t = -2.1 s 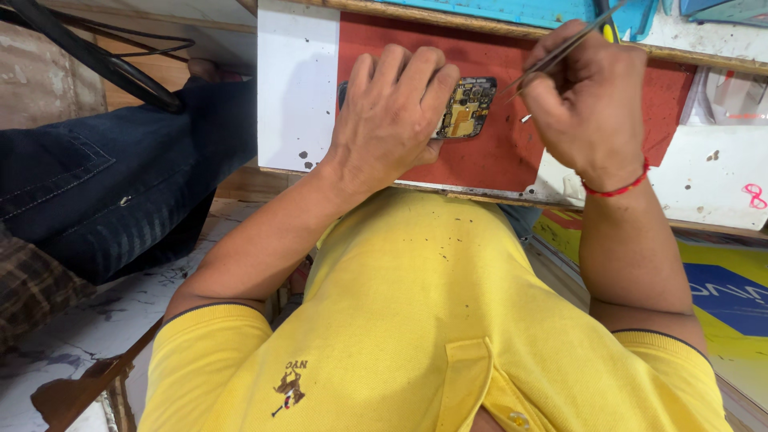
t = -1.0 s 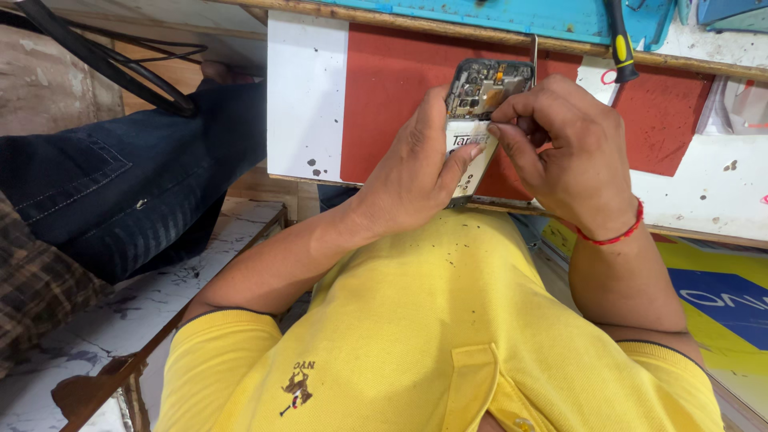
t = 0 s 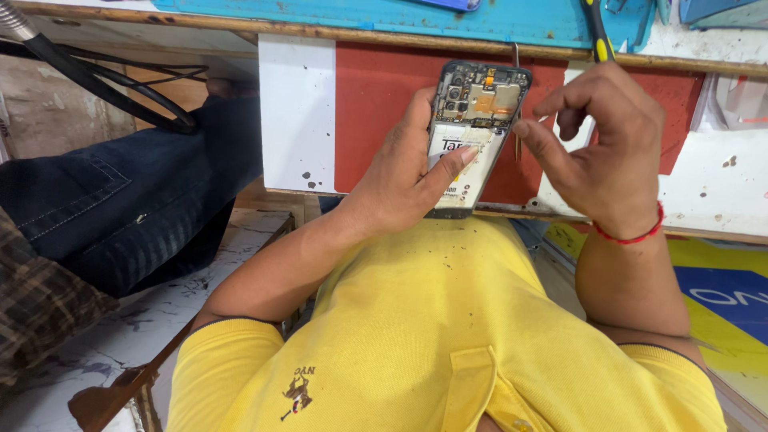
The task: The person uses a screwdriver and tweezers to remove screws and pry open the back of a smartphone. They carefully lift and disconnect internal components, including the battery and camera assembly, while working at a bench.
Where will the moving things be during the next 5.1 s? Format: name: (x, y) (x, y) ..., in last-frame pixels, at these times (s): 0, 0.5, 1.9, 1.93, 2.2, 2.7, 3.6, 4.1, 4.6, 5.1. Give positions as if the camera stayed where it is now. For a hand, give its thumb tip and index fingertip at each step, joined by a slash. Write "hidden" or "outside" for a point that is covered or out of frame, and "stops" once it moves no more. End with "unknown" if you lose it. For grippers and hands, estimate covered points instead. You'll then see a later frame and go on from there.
opened smartphone with white battery: (469, 139) (470, 156) (433, 128) (433, 128) (436, 133) (444, 131) (451, 129) (461, 143) (467, 155) (471, 172)
perforated metal tweezers: (517, 102) (517, 102) (591, 133) (594, 136) (591, 129) (558, 145) (564, 143) (669, 113) (613, 122) (627, 110)
phone motherboard with cameras: (481, 97) (484, 122) (438, 82) (438, 83) (443, 86) (452, 88) (460, 86) (474, 99) (488, 115) (500, 137)
left hand: (469, 149)/(457, 100) (474, 166)/(468, 120) (437, 132)/(427, 97) (437, 133)/(427, 98) (441, 134)/(430, 98) (452, 136)/(439, 96) (458, 136)/(446, 93) (455, 138)/(457, 108) (460, 149)/(472, 126) (468, 166)/(475, 153)
right hand: (517, 120)/(547, 116) (505, 136)/(515, 119) (548, 132)/(561, 131) (551, 134)/(565, 132) (547, 129)/(553, 113) (537, 155)/(531, 136) (539, 150)/(533, 132) (657, 110)/(644, 80) (577, 140)/(575, 110) (569, 142)/(591, 118)

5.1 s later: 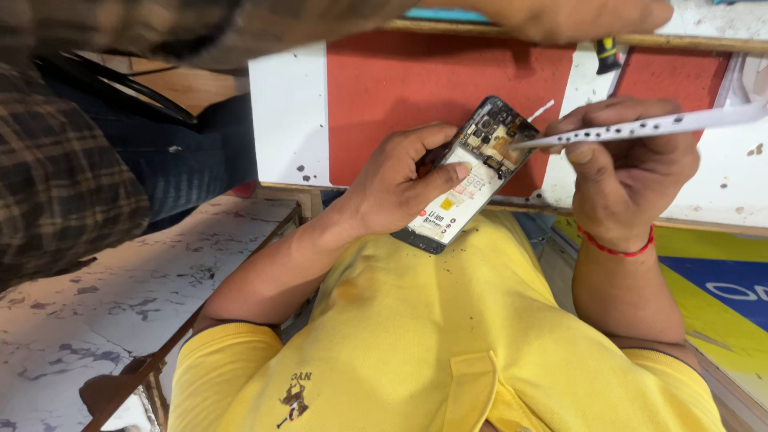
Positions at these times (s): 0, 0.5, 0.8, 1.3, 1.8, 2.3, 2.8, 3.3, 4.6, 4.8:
perforated metal tweezers: (636, 128) (628, 132) (652, 115) (596, 134) (565, 158) (560, 184) (649, 172) (619, 158) (640, 154) (562, 172)
right hand: (573, 145)/(598, 118) (578, 146)/(592, 120) (593, 133)/(622, 101) (565, 126)/(589, 117) (555, 142)/(565, 115) (553, 153)/(558, 124) (601, 153)/(625, 148) (567, 138)/(595, 134) (580, 124)/(605, 117) (538, 133)/(541, 122)

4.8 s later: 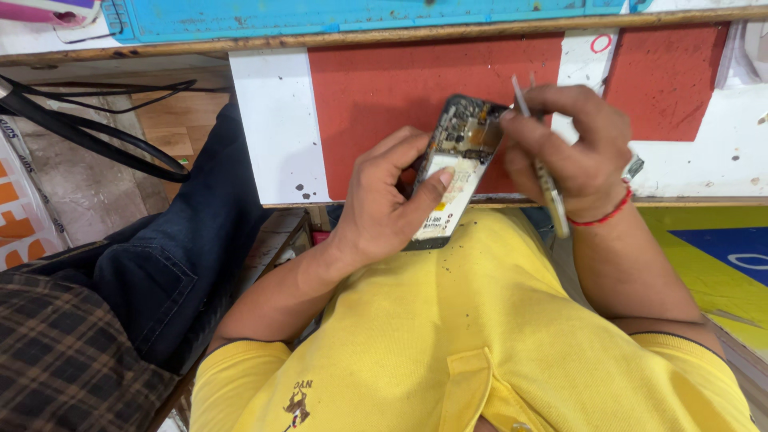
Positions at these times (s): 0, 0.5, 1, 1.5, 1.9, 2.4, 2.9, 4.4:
opened smartphone with white battery: (455, 172) (454, 180) (452, 180) (454, 179) (449, 173) (444, 180) (443, 191) (417, 155)
perforated metal tweezers: (540, 162) (525, 165) (524, 169) (519, 169) (539, 163) (543, 178) (535, 182) (646, 150)
phone motherboard with cameras: (472, 130) (469, 134) (469, 135) (470, 131) (469, 130) (471, 136) (473, 151) (438, 115)
left hand: (448, 174)/(453, 145) (458, 180)/(461, 152) (458, 181)/(460, 152) (459, 180)/(461, 151) (447, 173)/(457, 151) (445, 181)/(449, 162) (457, 186)/(459, 168) (410, 149)/(422, 129)
right hand: (513, 126)/(510, 116) (499, 125)/(500, 119) (492, 128)/(495, 116) (488, 129)/(495, 115) (497, 127)/(503, 118) (505, 160)/(500, 143) (498, 173)/(476, 153) (581, 134)/(588, 121)

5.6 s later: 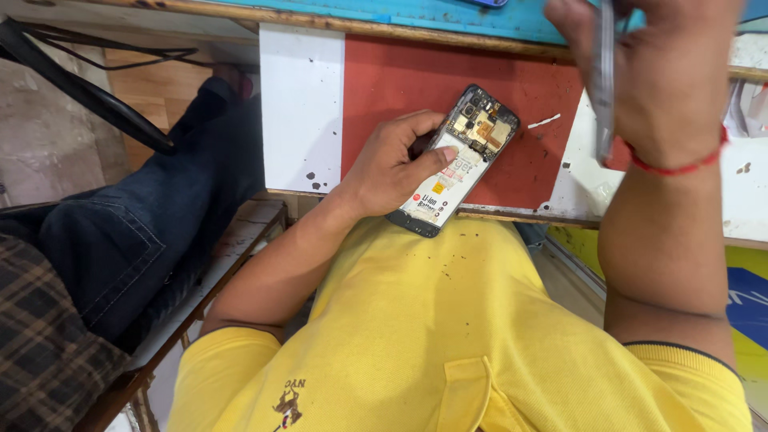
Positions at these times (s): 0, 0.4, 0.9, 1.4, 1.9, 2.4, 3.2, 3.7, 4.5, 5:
opened smartphone with white battery: (454, 161) (458, 149) (460, 149) (461, 148) (460, 148) (463, 149) (467, 150) (501, 112) (508, 97) (515, 97)
perforated metal tweezers: (604, 78) (606, 149) (585, 160) (634, 111) (624, 95) (626, 82) (640, 71) (723, 118) (719, 132) (734, 129)
phone motherboard with cameras: (481, 124) (485, 112) (486, 111) (487, 111) (486, 111) (489, 113) (494, 118) (516, 95) (528, 89) (530, 92)
left hand: (450, 152)/(458, 134) (453, 145)/(463, 129) (454, 143)/(464, 127) (455, 144)/(463, 130) (456, 145)/(466, 128) (458, 145)/(468, 131) (458, 147)/(468, 132) (473, 132)/(478, 100) (486, 119)/(496, 82) (485, 122)/(499, 86)
right hand: (559, 25)/outside (568, 143)/(578, 100) (548, 140)/(564, 114) (569, 111)/(600, 98) (548, 102)/(579, 85) (550, 87)/(580, 73) (577, 85)/(601, 67) (651, 111)/(685, 98) (623, 111)/(682, 79) (624, 108)/(672, 77)

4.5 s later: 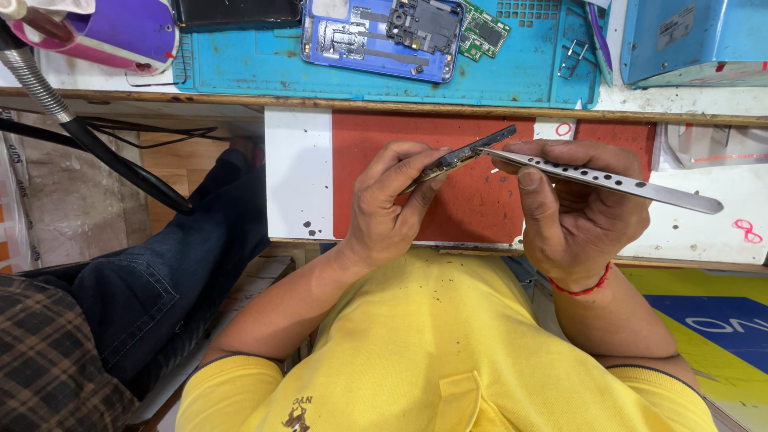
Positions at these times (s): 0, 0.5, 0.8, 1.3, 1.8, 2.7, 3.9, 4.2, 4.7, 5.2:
opened smartphone with white battery: (456, 161) (461, 160) (443, 164) (396, 152) (356, 147) (390, 154) (396, 150) (412, 152) (412, 154) (435, 138)
perforated metal tweezers: (600, 180) (604, 178) (563, 111) (500, 151) (455, 180) (434, 171) (462, 128) (564, 112) (516, 149) (584, 171)
phone motherboard with cameras: (470, 154) (472, 156) (453, 143) (392, 131) (351, 115) (399, 138) (411, 129) (428, 137) (424, 139) (449, 126)
left hand: (442, 177)/(444, 150) (442, 180)/(446, 153) (433, 168)/(433, 139) (386, 156)/(382, 135) (350, 159)/(349, 135) (383, 171)/(381, 138) (394, 162)/(397, 133) (395, 164)/(397, 134) (396, 165)/(397, 138) (418, 156)/(418, 127)
right hand: (532, 168)/(566, 144) (528, 166)/(556, 144) (535, 125)/(550, 128) (478, 198)/(480, 186) (468, 166)/(447, 159) (409, 148)/(403, 118) (434, 139)/(454, 128) (507, 115)/(492, 112) (495, 152)/(497, 125) (528, 155)/(562, 129)

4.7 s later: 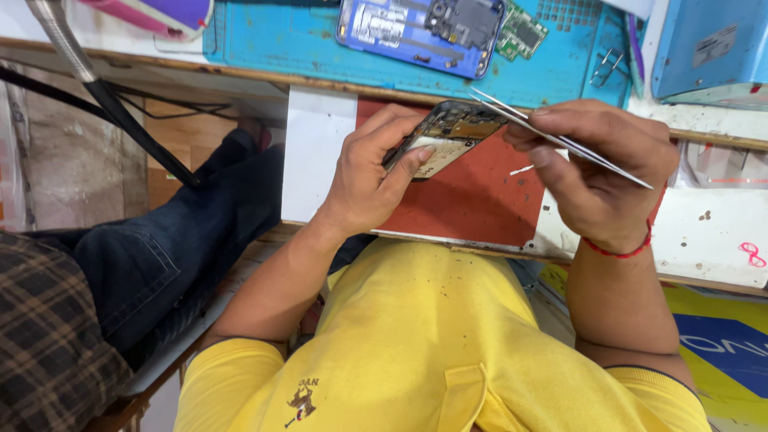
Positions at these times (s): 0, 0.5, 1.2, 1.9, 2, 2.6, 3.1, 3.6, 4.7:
opened smartphone with white battery: (446, 139) (469, 126) (480, 136) (481, 136) (482, 127) (474, 109) (459, 104) (456, 105) (435, 154)
perforated metal tweezers: (562, 139) (629, 165) (636, 156) (597, 106) (623, 83) (613, 87) (553, 112) (508, 131) (540, 106)
phone motherboard with cameras: (461, 125) (484, 115) (491, 129) (498, 125) (496, 114) (494, 105) (471, 108) (465, 114) (481, 87)
left hand: (428, 149)/(433, 122) (450, 142)/(453, 114) (463, 151)/(472, 123) (464, 147)/(475, 115) (466, 140)/(471, 98) (454, 120)/(459, 107) (434, 114)/(442, 103) (429, 114)/(434, 97) (420, 137)/(427, 112)
right hand: (541, 140)/(545, 114) (574, 146)/(612, 123) (583, 141)/(626, 130) (583, 105)/(605, 94) (580, 89)/(601, 75) (592, 88)/(611, 75) (511, 124)/(527, 86) (494, 122)/(497, 100) (502, 112)/(497, 105)

